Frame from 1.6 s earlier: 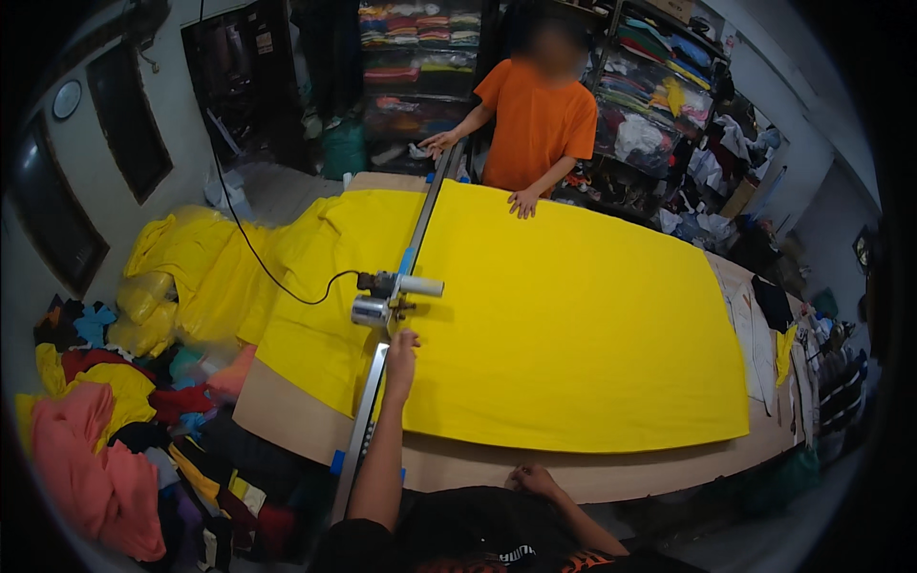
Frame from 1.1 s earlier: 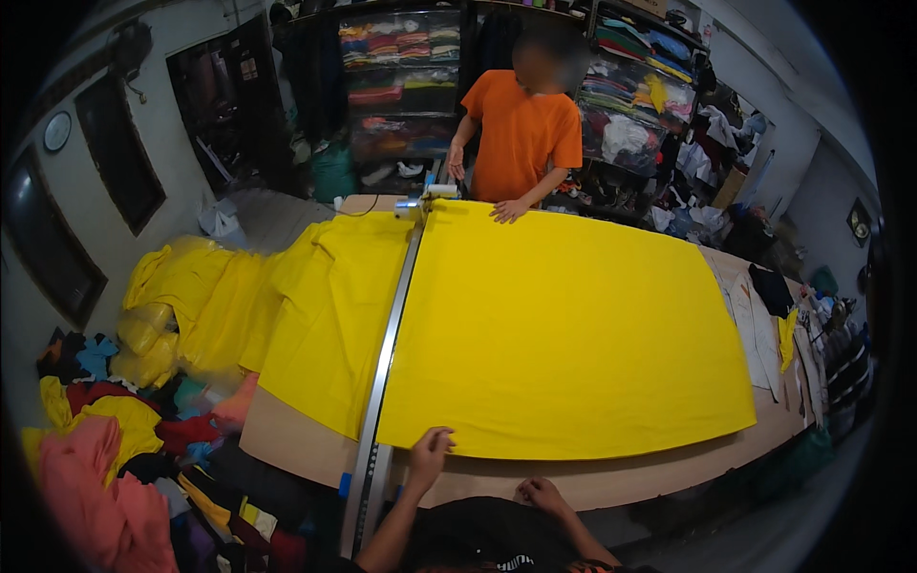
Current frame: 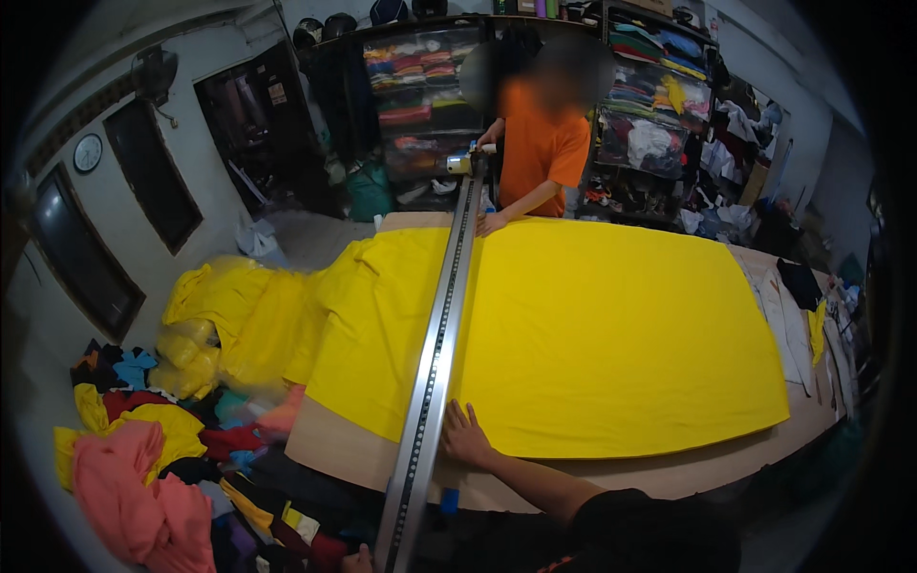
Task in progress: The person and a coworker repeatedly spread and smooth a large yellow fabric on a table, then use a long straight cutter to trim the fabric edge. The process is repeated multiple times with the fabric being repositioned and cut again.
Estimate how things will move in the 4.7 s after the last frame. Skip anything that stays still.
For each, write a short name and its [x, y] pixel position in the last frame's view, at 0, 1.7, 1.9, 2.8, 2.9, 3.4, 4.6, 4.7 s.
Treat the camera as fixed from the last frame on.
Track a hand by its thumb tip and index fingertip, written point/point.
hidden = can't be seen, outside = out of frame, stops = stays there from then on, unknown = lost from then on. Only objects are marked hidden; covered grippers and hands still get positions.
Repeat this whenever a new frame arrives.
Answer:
large yellow fabric: [587, 337] [605, 327] [628, 331] [667, 343] [665, 343] [671, 344] [655, 352] [654, 356]
long metal guide rail: [441, 344] [557, 459] stops
left hand: [364, 547]/[368, 563] [782, 388]/[779, 380] [760, 401]/[749, 417] [603, 382]/[597, 381] [589, 382]/[582, 384] [603, 404]/[582, 409] [570, 438]/[569, 454] [568, 442]/[567, 458]
right hand: [443, 440]/[443, 415] [784, 385]/[771, 378] [770, 399]/[764, 392] [788, 403]/[778, 406] [784, 403]/[776, 406] [773, 410]/[771, 411] [777, 412]/[775, 420] [777, 414]/[775, 422]

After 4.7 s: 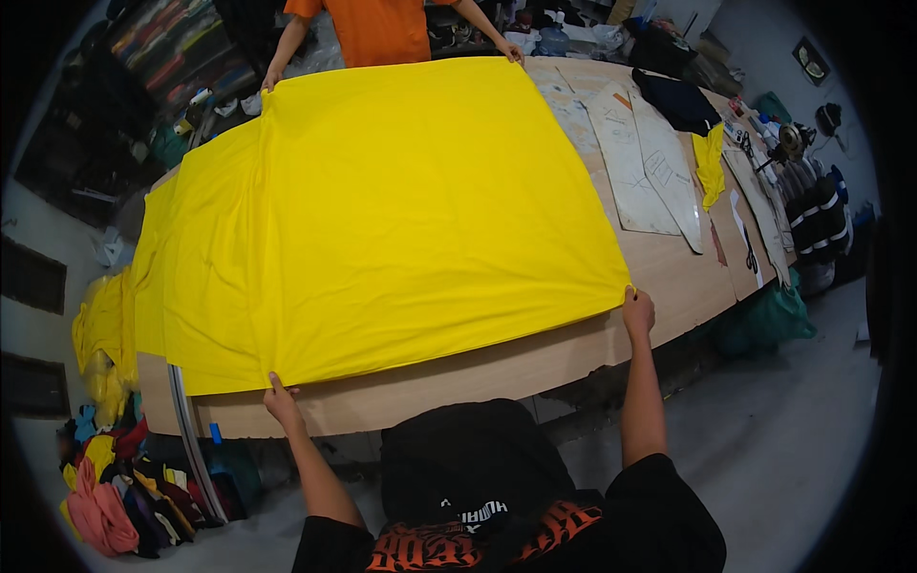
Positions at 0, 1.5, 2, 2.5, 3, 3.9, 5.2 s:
large yellow fabric: [394, 229] [408, 220] [395, 209] [399, 225] [399, 225] [291, 258] [287, 260]
left hand: [269, 368]/[285, 380] [449, 308]/[435, 279] [451, 307]/[437, 276] [306, 347]/[310, 339] [177, 379]/[191, 388] [159, 377]/[170, 381] [179, 386]/[190, 390]
right hand: [629, 285]/[631, 294] [497, 275]/[505, 248] [615, 272]/[624, 265] [607, 350]/[623, 348] [373, 372]/[381, 346] [322, 375]/[310, 348] unknown

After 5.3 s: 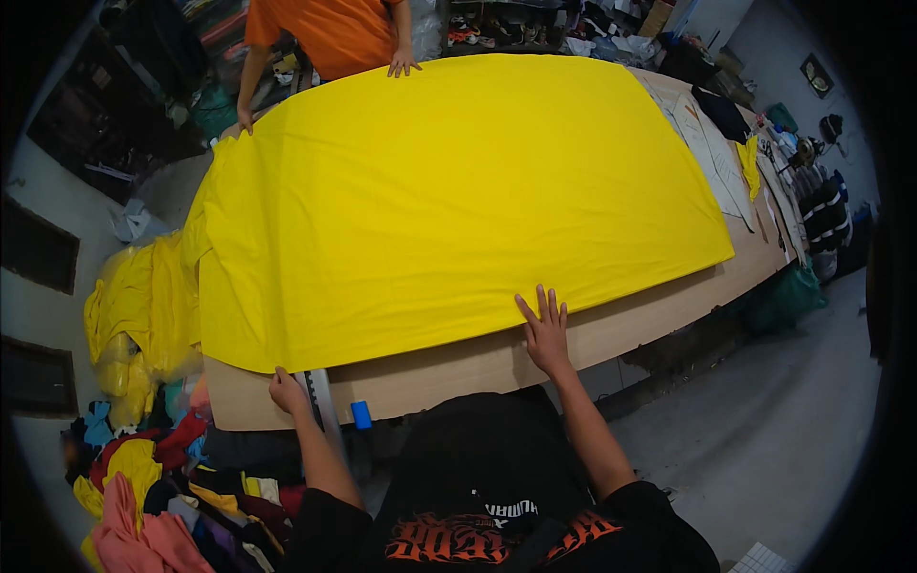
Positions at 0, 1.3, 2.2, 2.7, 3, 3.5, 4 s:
large yellow fabric: [451, 208] [503, 203] [461, 179] [419, 186] stops
electric fabric cutter: [289, 63] [289, 63] [289, 63] [289, 63] [289, 63] [299, 434] [250, 48]
left hand: [276, 364]/[288, 374] [324, 365]/[338, 379] [391, 342]/[407, 352] [350, 383]/[359, 376] [311, 393]/[301, 393] [325, 484]/[327, 474] [438, 145]/[441, 145]

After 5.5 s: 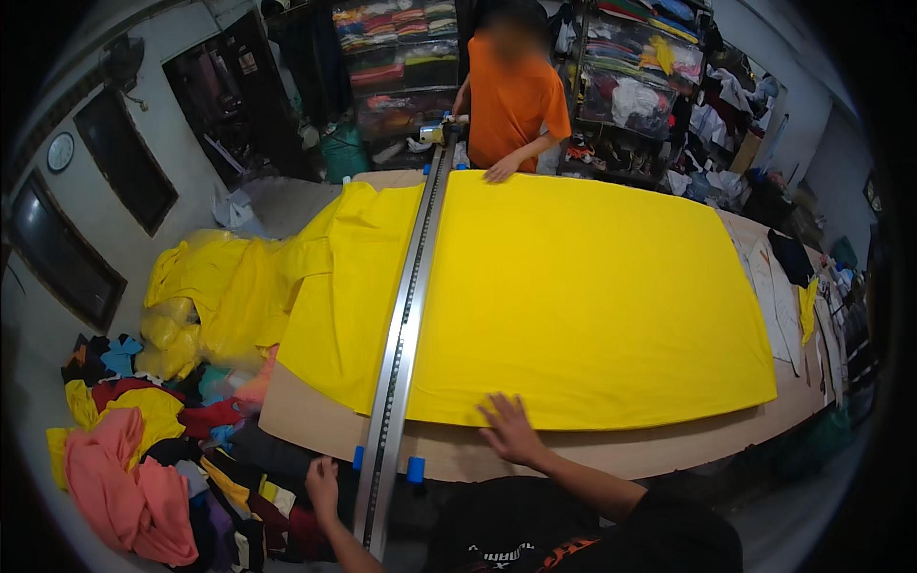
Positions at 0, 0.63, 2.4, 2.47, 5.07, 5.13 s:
large yellow fabric: [566, 301] [594, 309] [734, 301] [704, 304] [663, 316] [663, 316]
left hand: [325, 461]/[331, 465] [298, 321]/[285, 319] [736, 387]/[732, 405] [734, 386]/[730, 404] [566, 429]/[567, 438] [567, 431]/[568, 441]
right hand: [485, 434]/[483, 409] [673, 513]/[675, 511] [750, 355]/[740, 354] [748, 364]/[735, 365] [763, 400]/[763, 398] [764, 399]/[764, 395]

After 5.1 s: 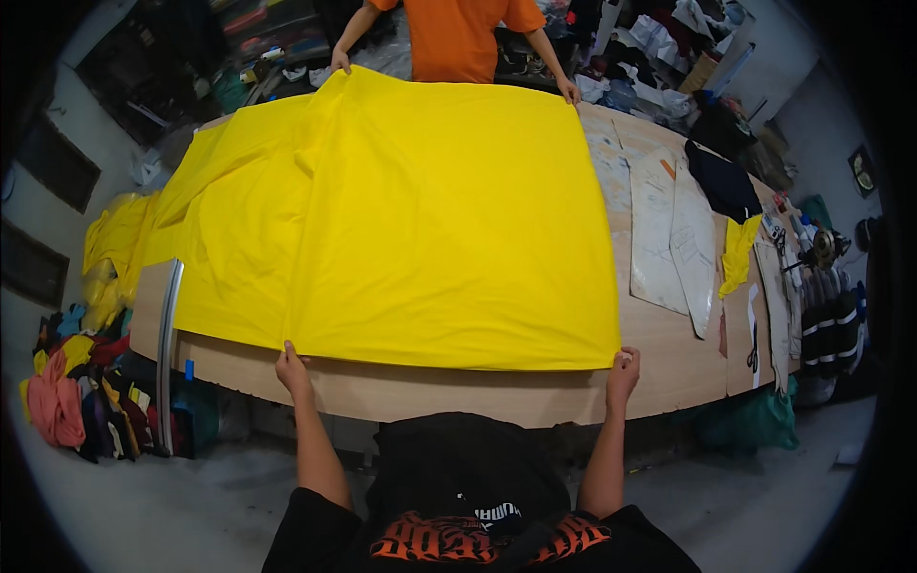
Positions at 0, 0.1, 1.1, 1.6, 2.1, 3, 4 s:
large yellow fabric: [415, 222] [414, 222] [419, 225] [436, 229] [444, 212] [429, 208] [331, 232]
left hand: [287, 341]/[300, 351] [286, 343]/[300, 354] [282, 326]/[281, 340] [343, 306]/[333, 299] [454, 302]/[445, 276] [458, 302]/[450, 277] [203, 274]/[210, 276]
right hand: [619, 357]/[622, 353] [620, 356]/[624, 350] [619, 352]/[626, 338] [593, 325]/[599, 312] [568, 309]/[581, 288] [601, 258]/[622, 247] [302, 352]/[314, 321]

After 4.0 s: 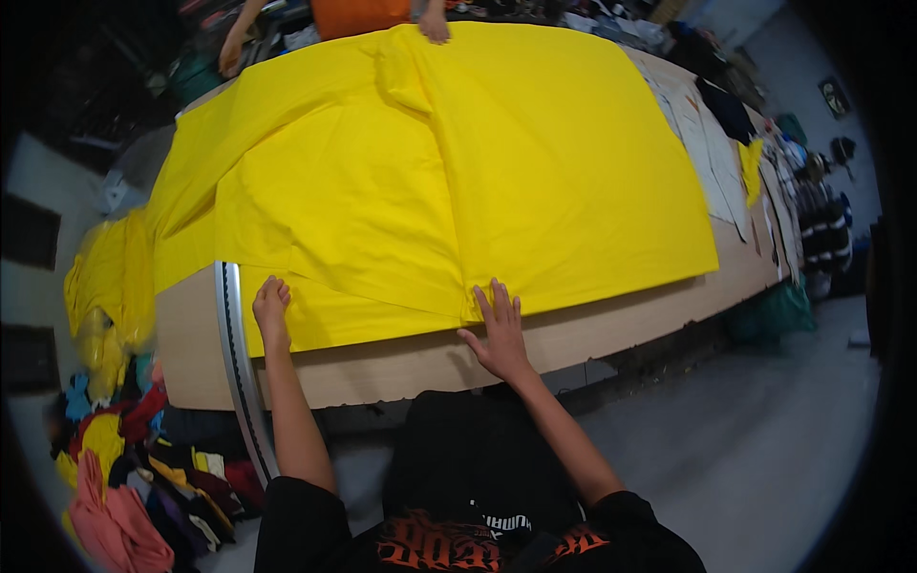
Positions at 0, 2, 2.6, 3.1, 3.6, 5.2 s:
large yellow fabric: [451, 186] [398, 193] [393, 195] [379, 198] [355, 206] [516, 189]
left hand: [271, 278]/[274, 279] [217, 339]/[224, 337] [213, 336]/[224, 340] [222, 337]/[230, 348] [208, 345]/[216, 354] [308, 355]/[279, 347]
right hand: [467, 330]/[481, 289] [501, 325]/[498, 287] [503, 318]/[501, 280] [506, 316]/[504, 279] [508, 314]/[504, 279] [536, 284]/[552, 260]

